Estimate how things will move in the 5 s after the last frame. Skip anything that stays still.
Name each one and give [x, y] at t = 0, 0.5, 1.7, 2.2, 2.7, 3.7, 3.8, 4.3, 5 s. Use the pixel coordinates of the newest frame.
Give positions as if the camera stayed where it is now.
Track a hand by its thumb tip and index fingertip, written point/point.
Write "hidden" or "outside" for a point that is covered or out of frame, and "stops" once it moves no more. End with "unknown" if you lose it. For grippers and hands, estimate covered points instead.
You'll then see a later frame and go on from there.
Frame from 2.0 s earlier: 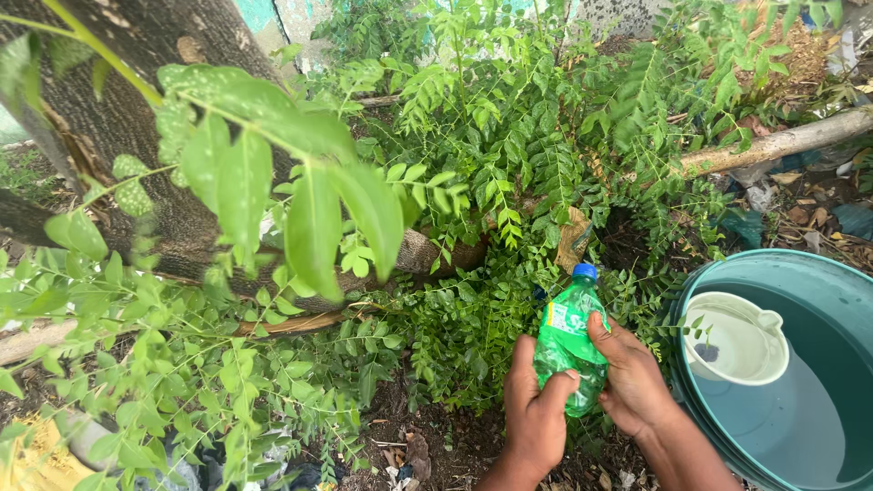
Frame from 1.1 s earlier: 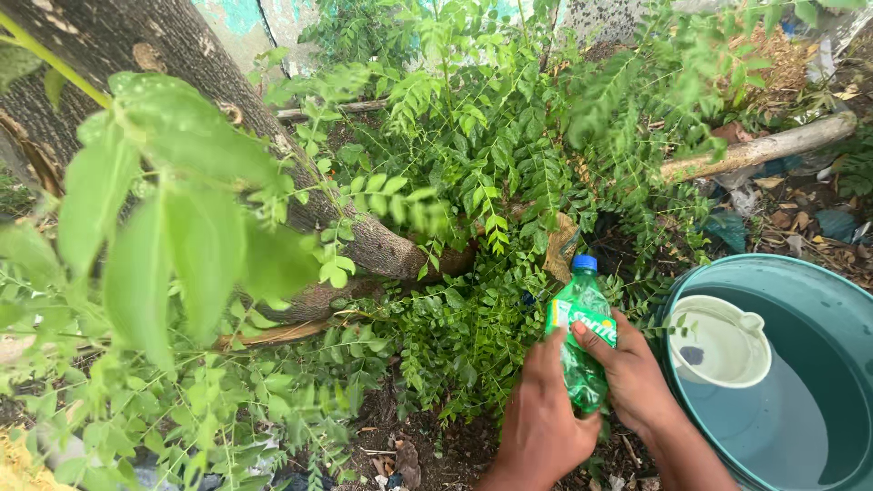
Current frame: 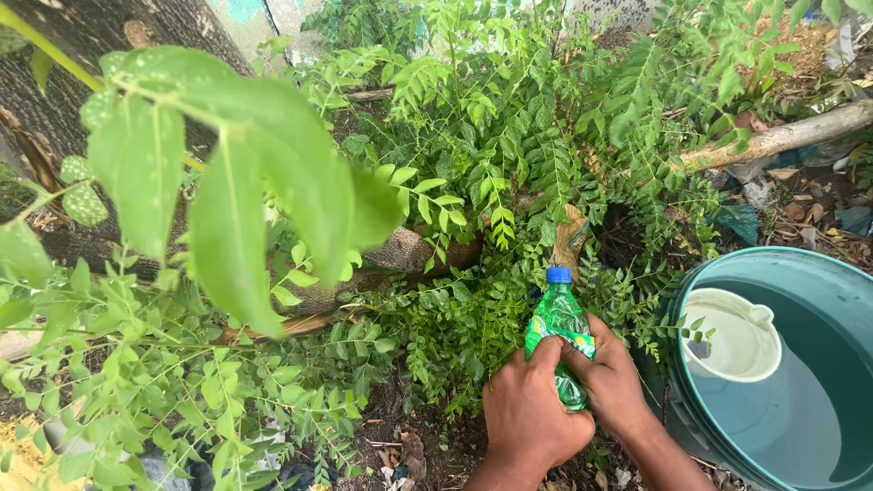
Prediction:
left hand: [564, 407]/[555, 358] [564, 400]/[554, 359] [591, 381]/[556, 342] [587, 383]/[557, 370] [585, 387]/[554, 368] [580, 392]/[553, 335] [589, 395]/[563, 360] [592, 396]/[561, 348] [586, 397]/[560, 368]
right hand: [558, 343]/[552, 333] [562, 342]/[563, 325] [552, 350]/[555, 345] [570, 365]/[584, 367] [557, 361]/[577, 366] [560, 334]/[548, 338] [555, 334]/[548, 339] [548, 349]/[553, 331] [560, 351]/[565, 326]

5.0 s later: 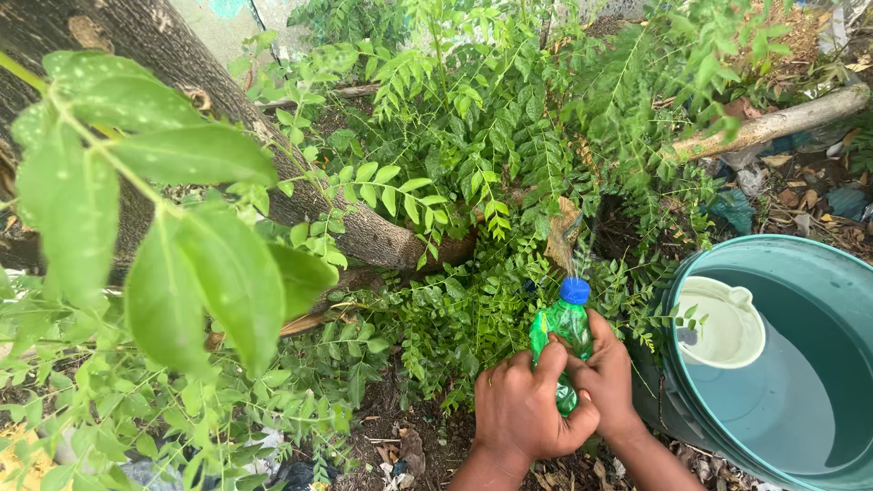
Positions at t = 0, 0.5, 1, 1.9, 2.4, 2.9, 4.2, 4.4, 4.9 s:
green plastic Sprite bottle with blue cap: [565, 344] [561, 342] [544, 324] [547, 354] [553, 355] [551, 356] [564, 378] [568, 373] [573, 360]
left hand: [583, 394]/[556, 364] [587, 389]/[554, 360] [536, 344]/[511, 308] [566, 395]/[541, 373] [577, 403]/[550, 374] [585, 408]/[560, 380] [624, 419]/[589, 393] [624, 423]/[590, 393] [624, 431]/[594, 409]
right hand: [556, 346]/[561, 321] [551, 346]/[552, 328] [575, 315]/[557, 322] [552, 342]/[543, 337] [553, 346]/[546, 338] [553, 352]/[545, 349] [544, 357]/[524, 365] [552, 356]/[529, 358] [566, 339]/[541, 345]

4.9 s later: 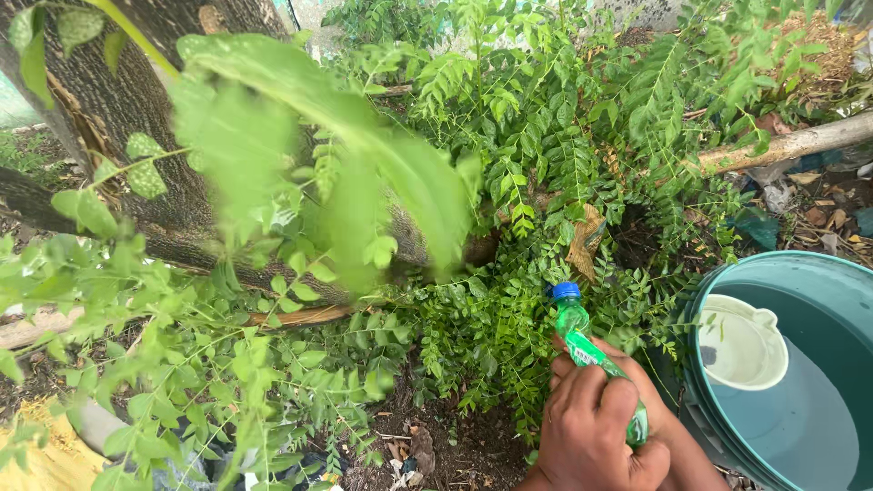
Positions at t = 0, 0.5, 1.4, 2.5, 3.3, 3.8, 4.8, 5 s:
green plastic Sprite bottle with blue cap: [596, 363] [604, 354] [564, 350] [591, 355] [553, 355] [555, 357] [569, 365] [568, 366]
left hand: [648, 435]/[618, 412] [647, 430]/[622, 406] [581, 380]/[557, 355] [626, 420]/[601, 407] [566, 387]/[561, 365] [552, 398]/[545, 367] [597, 420]/[577, 393] [597, 421]/[576, 396]
right hand: [588, 343]/[563, 347] [603, 340]/[586, 337] [583, 324]/[555, 336] [587, 336]/[578, 348] [571, 339]/[547, 348] [583, 330]/[558, 332] [578, 344]/[557, 361] [574, 346]/[556, 365]

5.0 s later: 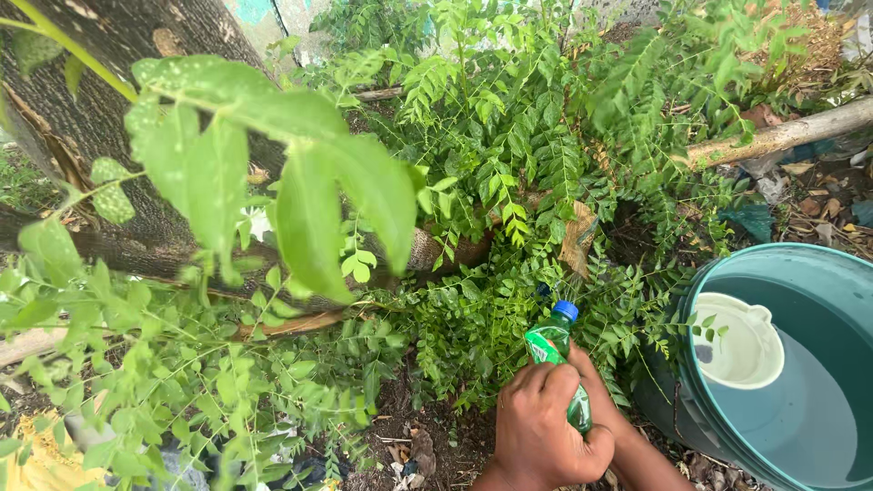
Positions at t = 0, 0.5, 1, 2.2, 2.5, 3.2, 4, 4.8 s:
green plastic Sprite bottle with blue cap: [561, 364] [560, 365] [574, 358] [546, 338] [543, 360] [566, 363] [570, 356] [562, 367]
left hand: [588, 419]/[567, 394] [595, 423]/[575, 400] [605, 425]/[577, 408] [526, 358]/[510, 322] [557, 367]/[535, 328] [587, 404]/[569, 361] [594, 406]/[574, 356] [584, 414]/[569, 362]
right hand: [568, 343]/[551, 363] [567, 350]/[544, 367] [566, 343]/[560, 339] [584, 316]/[553, 328] [552, 353]/[536, 359] [556, 344]/[550, 356] [578, 328]/[557, 348] [569, 345]/[562, 369]

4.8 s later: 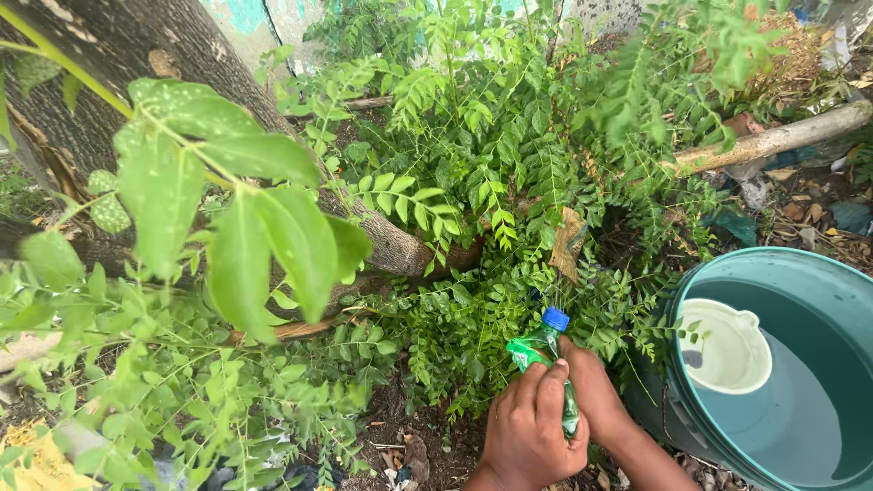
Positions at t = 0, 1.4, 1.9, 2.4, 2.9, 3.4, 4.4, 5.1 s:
green plastic Sprite bottle with blue cap: [552, 368] [552, 389] [550, 333] [536, 356] [542, 359] [541, 367] stops
left hand: [574, 414]/[558, 363] [594, 435]/[596, 389] [527, 344]/[507, 328] [544, 370]/[524, 352] [562, 396]/[538, 355] [561, 407]/[544, 364] [565, 412]/[553, 375] [570, 418]/[559, 368]
right hand: [560, 348]/[553, 371] [541, 367]/[525, 380] [574, 315]/[559, 314] [544, 359]/[524, 364] [536, 368]/[530, 372] [532, 378]/[531, 379] [528, 408]/[530, 393] [548, 368]/[539, 374]

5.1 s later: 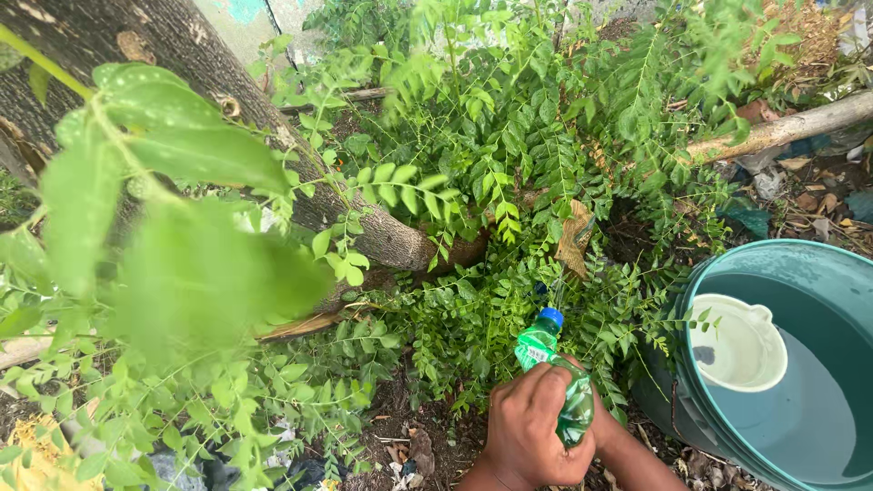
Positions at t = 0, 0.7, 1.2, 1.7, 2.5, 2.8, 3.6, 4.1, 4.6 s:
green plastic Sprite bottle with blue cap: [554, 370] [554, 366] [550, 337] [559, 340] [547, 356] [555, 361] [599, 377] [595, 367] [604, 379]
left hand: [581, 419]/[570, 368] [577, 415]/[563, 375] [548, 373]/[526, 337] [534, 383]/[524, 333] [488, 327]/[496, 332] [484, 323]/[498, 347] [580, 409]/[573, 340] [598, 396]/[569, 345] [614, 418]/[583, 367]
right hand: [555, 364]/[546, 370] [553, 368]/[552, 373] [568, 325]/[577, 329] [599, 307]/[566, 316] [604, 322]/[617, 349] [624, 333]/[637, 353] [637, 334]/[652, 359] [638, 340]/[647, 338] [666, 360]/[656, 354]

